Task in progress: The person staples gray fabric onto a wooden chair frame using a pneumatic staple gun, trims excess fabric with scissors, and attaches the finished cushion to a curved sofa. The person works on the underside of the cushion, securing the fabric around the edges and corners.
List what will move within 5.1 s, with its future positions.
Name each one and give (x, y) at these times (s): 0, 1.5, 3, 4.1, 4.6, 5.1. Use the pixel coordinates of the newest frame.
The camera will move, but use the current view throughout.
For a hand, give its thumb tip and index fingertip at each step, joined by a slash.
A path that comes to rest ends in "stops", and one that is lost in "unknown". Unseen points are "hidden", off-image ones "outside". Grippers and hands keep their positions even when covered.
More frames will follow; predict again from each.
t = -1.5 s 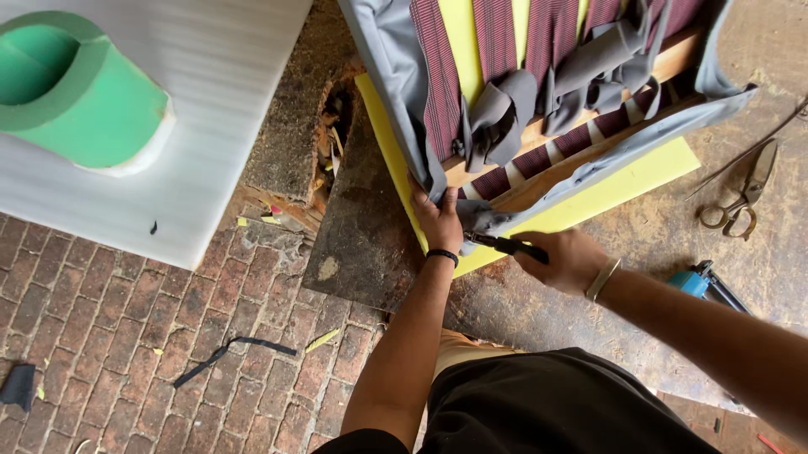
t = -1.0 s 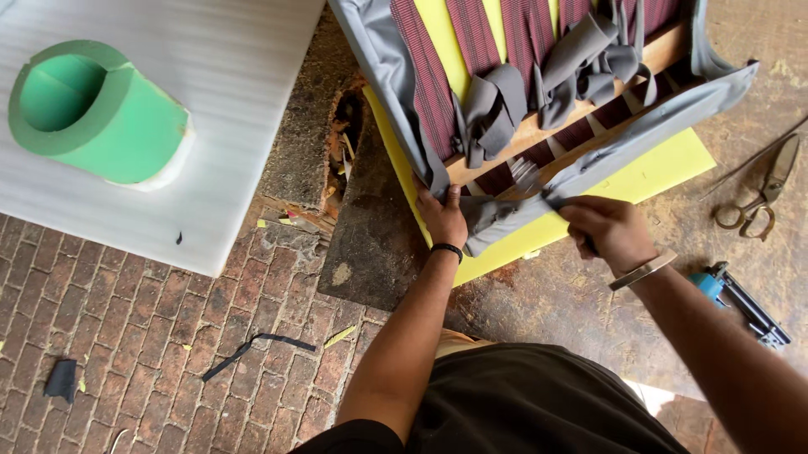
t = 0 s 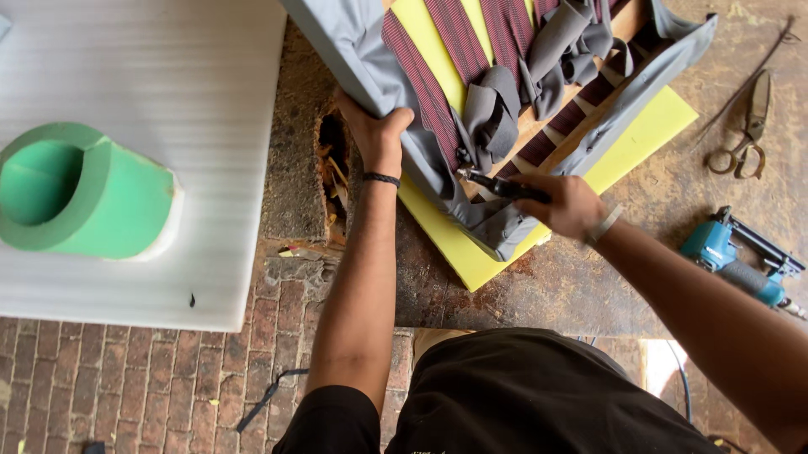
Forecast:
wooden seat frame with gray fabric cover: (499, 69) (479, 70) (493, 78) (533, 70) (537, 69) (540, 72)
dark-handled staple remover: (499, 185) (508, 255) (520, 242) (528, 239) (538, 242) (533, 248)
left hand: (401, 109)/(344, 73) (432, 136)/(366, 98) (428, 138)/(370, 101) (437, 128)/(390, 87) stops
right hand: (515, 204)/(506, 183) (533, 268)/(548, 277) (543, 241)/(532, 237) (542, 247)/(536, 238) (551, 242)/(544, 238) (544, 252)/(536, 244)

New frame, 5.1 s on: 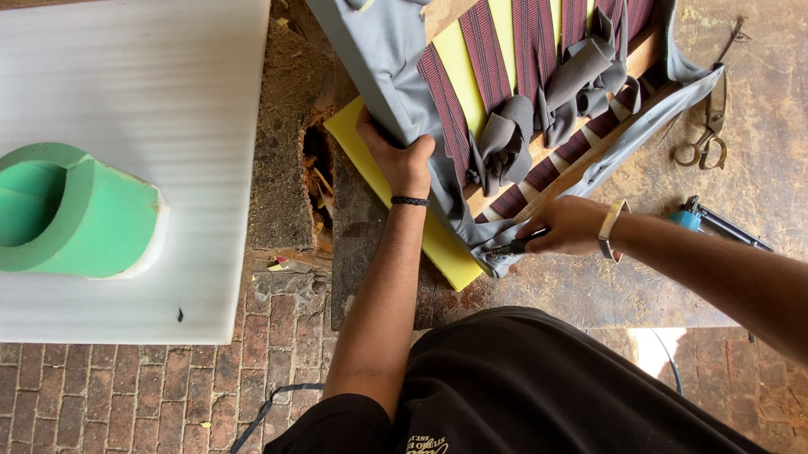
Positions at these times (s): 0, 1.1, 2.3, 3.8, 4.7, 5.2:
wooden seat frame with gray fabric cover: (511, 76) (498, 102) (506, 102) (528, 95) (485, 108) (478, 106)
dark-handled staple remover: (518, 245) (557, 173) (554, 175) (763, 156) stops
large metal scissors: (711, 129) (711, 129) (711, 129) (714, 133) (548, 332) (519, 323)
left hand: (420, 138)/(373, 100) (410, 184)/(388, 193) (522, 250)/(513, 252) (503, 252)/(498, 251) (482, 258)/(484, 259) (466, 264)/(468, 265)
right hand: (528, 248)/(520, 241) (560, 199)/(561, 186) (553, 203)/(558, 186) (680, 155)/(677, 161) (549, 358)/(541, 388) (507, 343)/(507, 363)

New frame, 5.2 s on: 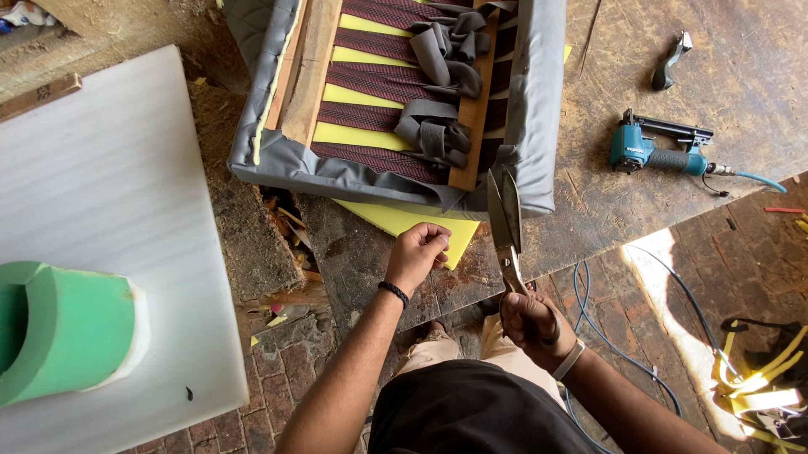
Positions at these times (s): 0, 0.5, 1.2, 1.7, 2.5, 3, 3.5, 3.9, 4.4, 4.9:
wooden seat frame with gray fabric cover: (404, 88) (404, 69) (407, 74) (410, 73) (409, 75) (414, 79) (470, 97) (464, 112) (460, 107) (464, 98)
large metal scissors: (511, 269) (544, 256) (593, 249) (609, 198) (629, 158) (640, 129) (679, 81) (677, 82) (635, 115) (645, 135)
left hand: (447, 238)/(450, 238) (474, 206)/(473, 199) (495, 200)/(492, 196) (489, 206)/(482, 195) (470, 170)/(464, 163) (523, 83)/(502, 92) (505, 209)/(488, 210) (526, 155)/(514, 168) (504, 151)/(498, 173) (455, 146)/(452, 168)
right hand: (510, 295)/(516, 314) (571, 268)/(540, 301) (615, 279)/(629, 311) (643, 225)/(674, 215) (634, 185)/(620, 209) (635, 168)/(633, 183) (694, 127)/(689, 122) (728, 100)/(738, 76) (687, 120)/(682, 108) (672, 161)/(684, 166)

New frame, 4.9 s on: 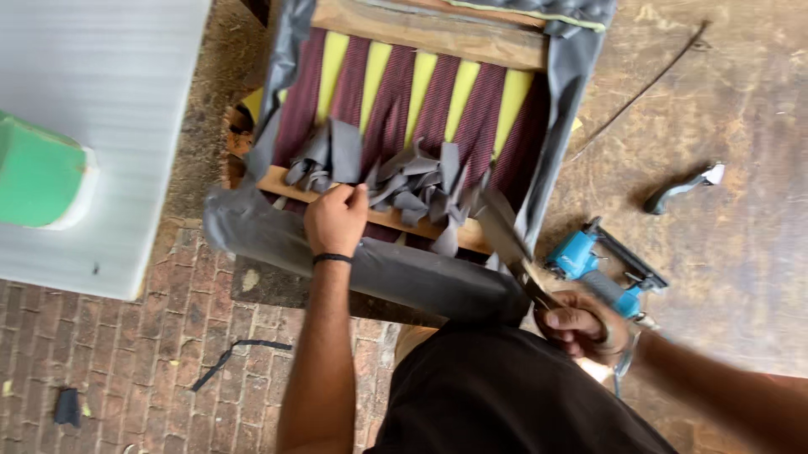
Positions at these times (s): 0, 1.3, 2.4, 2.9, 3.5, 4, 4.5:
wooden seat frame with gray fabric cover: (410, 139) (430, 169) (428, 160) (419, 161) (409, 156) (413, 156) (364, 161)
large metal scissors: (528, 275) (634, 207) (491, 280) (482, 283) (447, 274) (553, 188) (629, 163)
left hand: (366, 183)/(356, 201) (485, 356)/(464, 342) (381, 267)/(380, 285) (389, 273)/(391, 288) (390, 272)/(391, 288) (364, 279)/(351, 295) (195, 269)/(205, 271)
right hand: (549, 312)/(562, 322) (617, 232)/(616, 252) (513, 320)/(543, 307) (502, 324)/(540, 316) (466, 311)/(492, 307) (569, 216)/(553, 240) (614, 172)/(614, 185)

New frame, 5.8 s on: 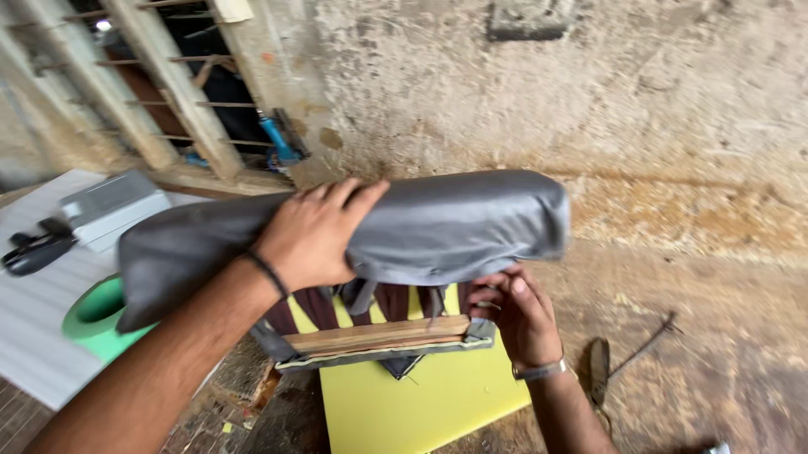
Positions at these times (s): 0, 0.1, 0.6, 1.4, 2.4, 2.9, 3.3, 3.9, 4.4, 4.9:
wooden seat frame with gray fabric cover: (360, 259) (352, 270) (353, 283) (391, 293) (455, 281) (463, 273) (449, 279) (448, 271) (448, 259) (424, 267)
left hand: (357, 274)/(383, 177) (361, 283)/(384, 193) (323, 200)/(319, 196) (452, 195)/(444, 210) (551, 262)/(566, 263) (569, 264)/(558, 259) (558, 261)/(540, 249) (530, 254)/(536, 246) (544, 197)/(548, 194) (534, 272)/(568, 188)
right hand: (509, 288)/(496, 277) (514, 264)/(496, 270) (483, 229)/(464, 226) (532, 254)/(526, 245) (571, 284)/(552, 269) (569, 299)/(576, 283) (548, 308)/(545, 340) (554, 317)/(549, 340) (522, 282)/(523, 288) (528, 279)/(528, 286)

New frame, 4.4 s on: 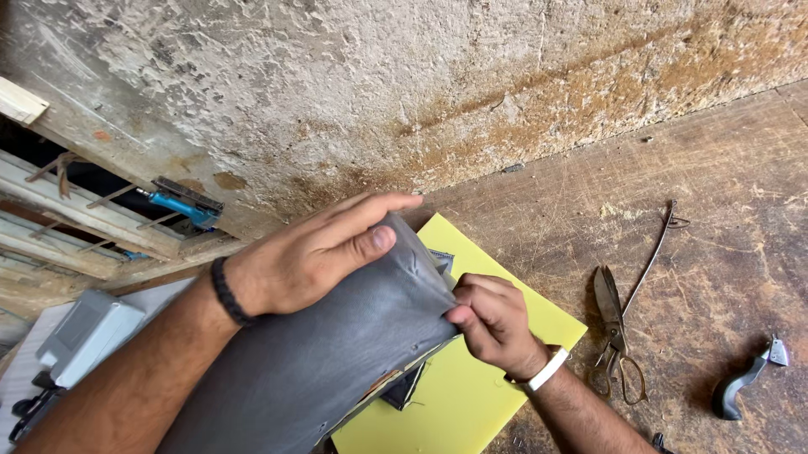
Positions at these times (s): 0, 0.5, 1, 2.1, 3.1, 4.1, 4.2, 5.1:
wooden seat frame with gray fabric cover: (322, 353) (303, 369) (303, 375) (248, 374) (300, 384) (333, 442) (331, 434) (307, 392)
left hand: (392, 230)/(418, 198) (439, 316)/(436, 183) (441, 295)/(397, 169) (339, 215)/(347, 203) (354, 235)/(359, 206) (457, 355)/(475, 341) (448, 356)/(475, 345) (462, 291)/(424, 270)
right hand: (446, 310)/(458, 308) (452, 304)/(463, 302) (456, 255)/(468, 267) (423, 318)/(434, 323) (485, 287)/(487, 326) outside/(455, 414) outside/(464, 393) (460, 357)/(470, 389)

